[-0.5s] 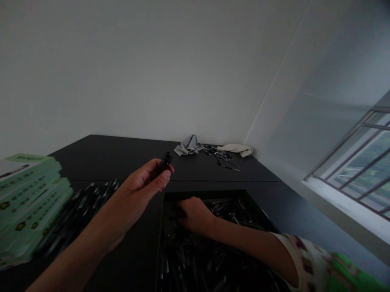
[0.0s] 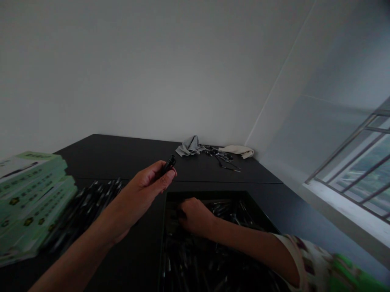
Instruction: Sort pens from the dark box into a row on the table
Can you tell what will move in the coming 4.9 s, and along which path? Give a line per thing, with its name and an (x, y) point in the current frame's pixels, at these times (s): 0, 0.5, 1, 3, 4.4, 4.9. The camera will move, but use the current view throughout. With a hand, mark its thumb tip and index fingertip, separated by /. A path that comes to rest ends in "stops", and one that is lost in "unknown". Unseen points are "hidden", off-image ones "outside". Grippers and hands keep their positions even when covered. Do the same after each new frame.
bunch of black pens: (165, 170) (168, 177) (219, 246) hidden hidden hidden
left hand: (176, 171)/(177, 177) (184, 176)/(179, 187) (251, 255)/(241, 239) unknown
right hand: (181, 218)/(180, 219) (171, 220)/(175, 215) (249, 258)/(247, 257) unknown

